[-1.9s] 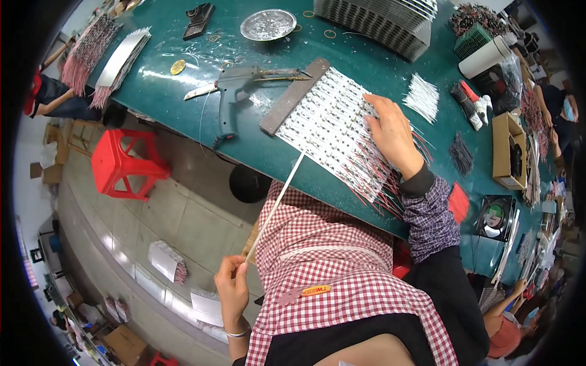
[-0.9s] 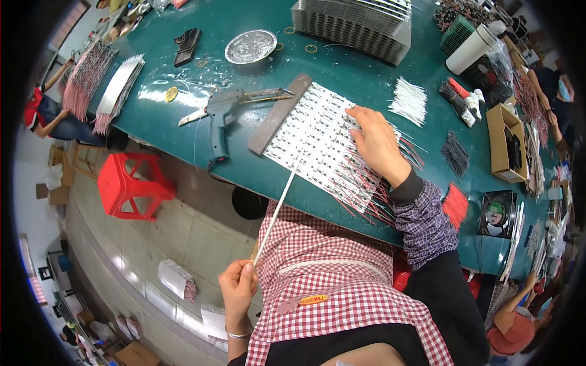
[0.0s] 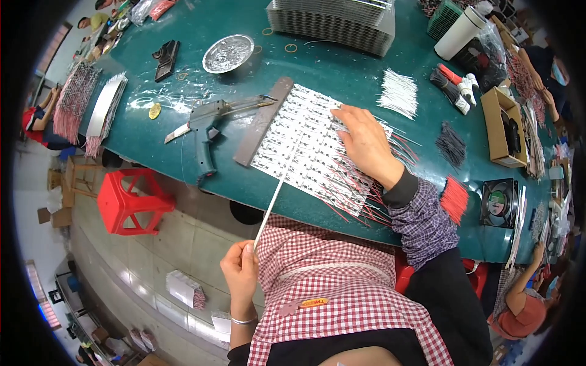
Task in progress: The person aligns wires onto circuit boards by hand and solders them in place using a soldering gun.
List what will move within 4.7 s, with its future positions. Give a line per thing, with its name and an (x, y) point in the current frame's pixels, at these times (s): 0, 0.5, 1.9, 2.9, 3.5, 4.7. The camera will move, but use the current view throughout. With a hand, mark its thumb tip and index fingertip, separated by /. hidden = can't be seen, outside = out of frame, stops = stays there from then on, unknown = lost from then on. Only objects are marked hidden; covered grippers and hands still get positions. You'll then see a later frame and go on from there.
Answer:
long thin white rod: (278, 187) (291, 153) (306, 147) (314, 143) (320, 142) (313, 144)
left hand: (249, 244)/(257, 246) (261, 207)/(267, 208) (284, 206)/(289, 186) (287, 192)/(300, 167) (286, 201)/(304, 157) (292, 202)/(297, 169)
right hand: (344, 133)/(336, 112) (348, 126)/(342, 103) (328, 106)/(333, 104) (328, 105)/(336, 101) (333, 110)/(341, 107) (344, 131)/(346, 108)

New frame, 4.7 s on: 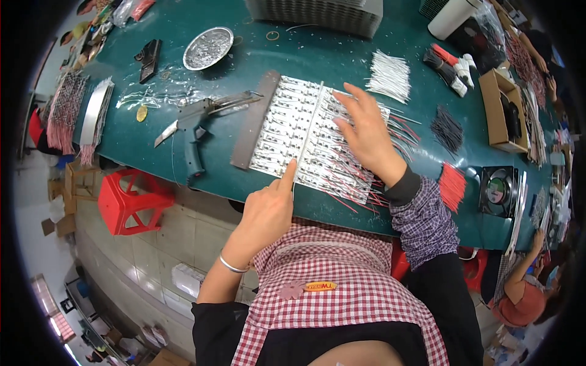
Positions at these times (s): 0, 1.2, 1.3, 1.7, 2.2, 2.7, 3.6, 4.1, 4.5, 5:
long thin white rod: (308, 133) (175, 109) (174, 106) (172, 103) (159, 112) (194, 155) (268, 230) (268, 230) (268, 230) (272, 221)
dark green soldering gun: (194, 116) (194, 116) (194, 116) (194, 116) (190, 118) (175, 102) (176, 95) (179, 65) (188, 23) (196, 26)
left hand: (288, 196)/(291, 162) (179, 149)/(172, 138) (186, 151)/(179, 139) (198, 145)/(182, 136) (200, 146)/(183, 142) (198, 127)/(189, 122) (211, 185)/(177, 169) (273, 235)/(273, 233) (290, 234)/(292, 232) (285, 224)/(287, 225)
right hand: (338, 120)/(339, 97) (309, 199)/(303, 189) (311, 198)/(306, 190) (314, 198)/(310, 190) (313, 205)/(306, 186) (317, 192)/(308, 169) (226, 158)/(218, 139) (191, 121)/(192, 112) (196, 106)/(204, 90) (201, 122)/(207, 97)

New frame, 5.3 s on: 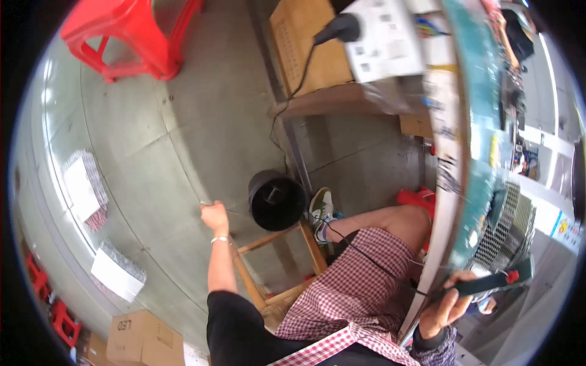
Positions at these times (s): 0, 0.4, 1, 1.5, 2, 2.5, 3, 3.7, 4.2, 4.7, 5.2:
long thin white rod: (227, 210) (285, 252) (462, 163) stops
dark green soldering gun: (499, 281) (465, 222) (456, 269) (451, 286) (457, 281) (517, 290) (531, 308) (471, 278) (447, 277) (435, 281) (437, 283)
left hand: (215, 203)/(209, 205) (147, 265)/(138, 253) (387, 283)/(394, 251) (437, 297)/(436, 277) (439, 293)/(438, 273) (491, 290)/(502, 253) (502, 304)/(517, 261) (452, 289)/(457, 262) (431, 293)/(440, 265) (420, 290)/(428, 279) (424, 291)/(428, 285)
right hand: (452, 290)/(458, 276) (411, 259)/(423, 249) (413, 316)/(424, 296) (408, 328)/(419, 319) (434, 274)/(435, 271) (437, 274)/(440, 271) (440, 276)/(443, 274) (433, 263)/(435, 262) (435, 274)/(442, 268) stops

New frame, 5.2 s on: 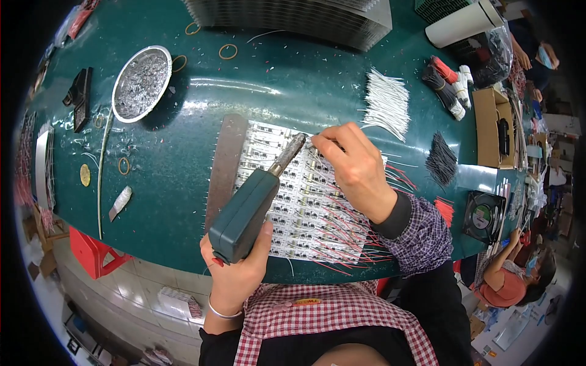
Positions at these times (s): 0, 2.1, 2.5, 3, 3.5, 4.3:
dark green soldering gun: (245, 213) (232, 237) (235, 240) (241, 240) (228, 247) (219, 250)
small bunch of white wires: (309, 137) (308, 150) (305, 161) (303, 161) (302, 160) (300, 173)
left hand: (268, 225)/(258, 216) (255, 246)/(240, 229) (256, 251)/(242, 232) (262, 249)/(252, 243) (252, 256)/(242, 247) (245, 259)/(229, 244)
right hand: (330, 155)/(321, 139) (333, 166)/(318, 148) (333, 176)/(314, 161) (334, 180)/(313, 161) (327, 178)/(314, 160) (328, 187)/(312, 173)

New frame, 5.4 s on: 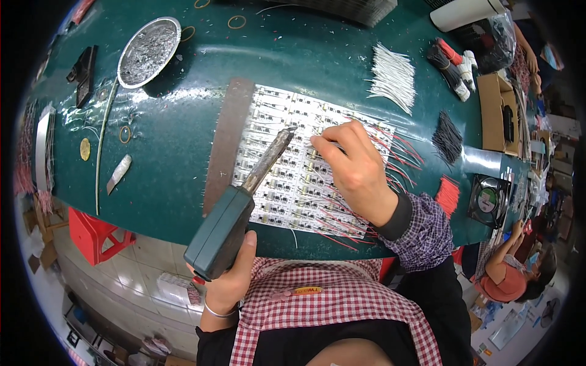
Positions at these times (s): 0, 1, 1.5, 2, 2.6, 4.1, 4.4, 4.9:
dark green soldering gun: (223, 230) (238, 233) (225, 240) (232, 243) (236, 242) (236, 251) (229, 256) (226, 257)
small bunch of white wires: (308, 139) (304, 151) (307, 152) (303, 162) (303, 163) (300, 172) (301, 172) (299, 182)
left hand: (244, 236)/(234, 219) (257, 239)/(250, 232) (247, 247)/(237, 229) (252, 248)/(244, 239) (252, 249)/(247, 243) (250, 257)/(246, 251) (249, 260)/(242, 252) (244, 262)/(233, 244)
right hand: (331, 157)/(320, 139) (329, 168)/(315, 151) (329, 166)/(316, 154) (325, 174)/(313, 162) (330, 176)/(314, 162) (322, 188)/(312, 172) (322, 189)/(312, 174) (321, 198)/(311, 183)

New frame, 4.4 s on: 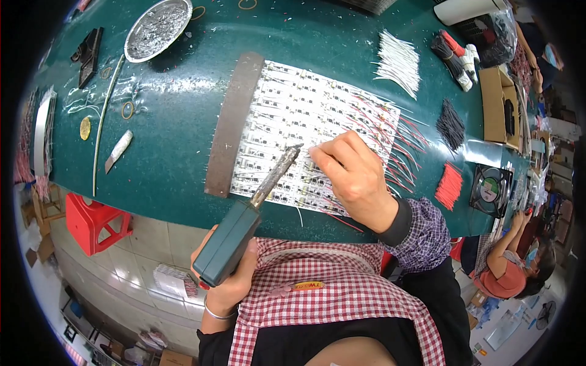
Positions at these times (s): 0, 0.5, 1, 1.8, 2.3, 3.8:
dark green soldering gun: (228, 241) (225, 242) (231, 244) (235, 245) (234, 245) (234, 252)
small bunch of white wires: (307, 151) (305, 160) (304, 164) (304, 166) (304, 166) (302, 173)
left hand: (250, 245)/(242, 236) (244, 248)/(233, 228) (248, 251)/(242, 240) (250, 252)/(245, 243) (250, 251)/(245, 243) (249, 258)/(244, 249)
right hand: (328, 169)/(319, 153) (327, 178)/(317, 160) (326, 181)/(315, 163) (327, 180)/(315, 165) (327, 177)/(316, 165) (325, 187)/(313, 173)

